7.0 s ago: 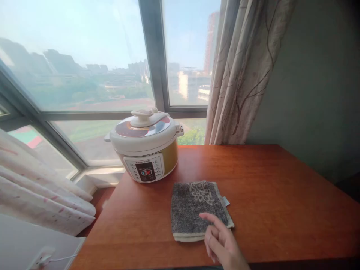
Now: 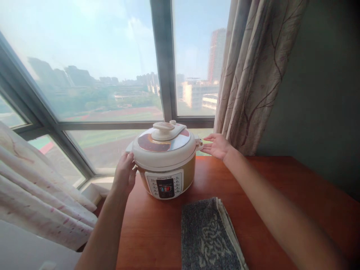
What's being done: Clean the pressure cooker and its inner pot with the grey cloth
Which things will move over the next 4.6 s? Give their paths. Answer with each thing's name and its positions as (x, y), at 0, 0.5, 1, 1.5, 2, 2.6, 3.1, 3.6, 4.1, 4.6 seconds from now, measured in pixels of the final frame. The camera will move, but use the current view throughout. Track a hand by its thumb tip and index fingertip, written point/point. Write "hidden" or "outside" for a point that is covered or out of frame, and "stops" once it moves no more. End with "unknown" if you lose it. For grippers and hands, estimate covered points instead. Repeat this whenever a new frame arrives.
white and gold pressure cooker: (165, 160) (205, 162) (211, 162) stops
grey patterned cloth: (209, 235) (209, 235) (209, 235) (209, 235) (210, 240) (216, 245) (222, 245) (223, 247) (223, 246) (286, 188)
left hand: (137, 153)/(138, 153) (177, 155)/(176, 150) (181, 160)/(180, 156) (191, 192)/(188, 194) (190, 213)/(189, 213) (202, 224)/(197, 216) (199, 196)/(192, 197) (203, 195)/(183, 171) stops
right hand: (206, 139)/(204, 137) (247, 142)/(244, 139) (252, 156)/(251, 152) (239, 167)/(233, 165) (239, 170)/(233, 167) (233, 208)/(227, 199) (234, 236)/(228, 215) (235, 234)/(228, 216) (237, 234)/(232, 217) (289, 169)/(295, 163)

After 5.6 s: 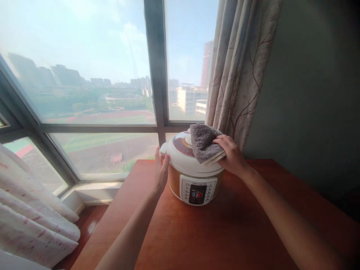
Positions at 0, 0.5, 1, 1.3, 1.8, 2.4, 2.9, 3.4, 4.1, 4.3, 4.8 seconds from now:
white and gold pressure cooker: (195, 167) (196, 167) (193, 171) (193, 170) (192, 169) (195, 170) (194, 169) (195, 177) (195, 180) stops
grey patterned cloth: (206, 143) (213, 140) (210, 142) (211, 141) (210, 142) (194, 131) (193, 131) (194, 135) (202, 144) (203, 148) (193, 144)
left hand: (167, 154)/(161, 146) (167, 149)/(167, 144) (162, 155)/(161, 148) (161, 152)/(161, 146) (164, 150)/(167, 147) (164, 151)/(166, 148) (163, 150)/(167, 147) (163, 155)/(167, 151) (160, 158)/(165, 154) stops
right hand: (216, 154)/(211, 145) (219, 148)/(215, 138) (219, 150)/(213, 139) (219, 151)/(214, 139) (216, 154)/(217, 152) (191, 128)/(189, 128) (192, 134)/(191, 127) (191, 139)/(193, 128) (215, 156)/(204, 139) (214, 166)/(201, 148) (173, 158)/(169, 151)

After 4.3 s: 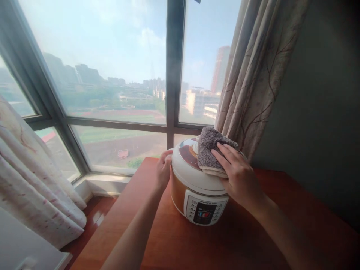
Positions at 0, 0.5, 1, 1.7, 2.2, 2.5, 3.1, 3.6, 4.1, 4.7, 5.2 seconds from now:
grey patterned cloth: (214, 151) (204, 146) (198, 148) (207, 167) (206, 164) (208, 157) (217, 170) (234, 165) (235, 155) (220, 167) (235, 157)
right hand: (224, 170)/(212, 151) (183, 158)/(180, 151) (179, 155)/(178, 150) (217, 191)/(204, 167) (203, 183)/(196, 156) (186, 160)/(182, 150) (223, 188)/(208, 164) (236, 167)/(227, 153) (236, 153)/(230, 144) (215, 181)/(209, 158) (234, 155)/(228, 145)

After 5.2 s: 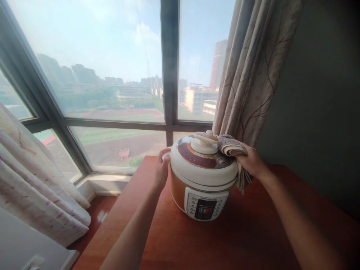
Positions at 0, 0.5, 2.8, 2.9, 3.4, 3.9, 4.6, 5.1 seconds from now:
grey patterned cloth: (234, 152) (232, 151) (228, 142) (229, 142) (218, 135) (204, 133) (237, 146) (220, 137)
right hand: (233, 150)/(227, 140) (232, 153)/(228, 144) (217, 132)/(217, 138) (219, 134)/(219, 138) (207, 123)/(206, 131) (193, 122)/(192, 130) (228, 139)/(225, 140) unknown

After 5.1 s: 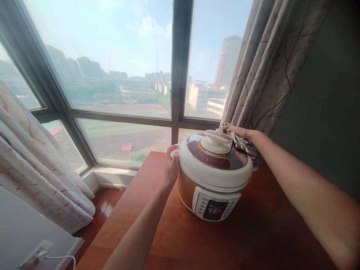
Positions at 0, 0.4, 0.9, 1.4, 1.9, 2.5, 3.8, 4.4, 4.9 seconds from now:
grey patterned cloth: (232, 136) (220, 130) (178, 139) (172, 132) (175, 138) hidden (198, 134) (209, 125) (195, 135)
left hand: (177, 151)/(179, 149) (177, 152)/(179, 149) (175, 151)/(176, 146) (175, 152)/(173, 143) (164, 128)/(169, 127) unknown

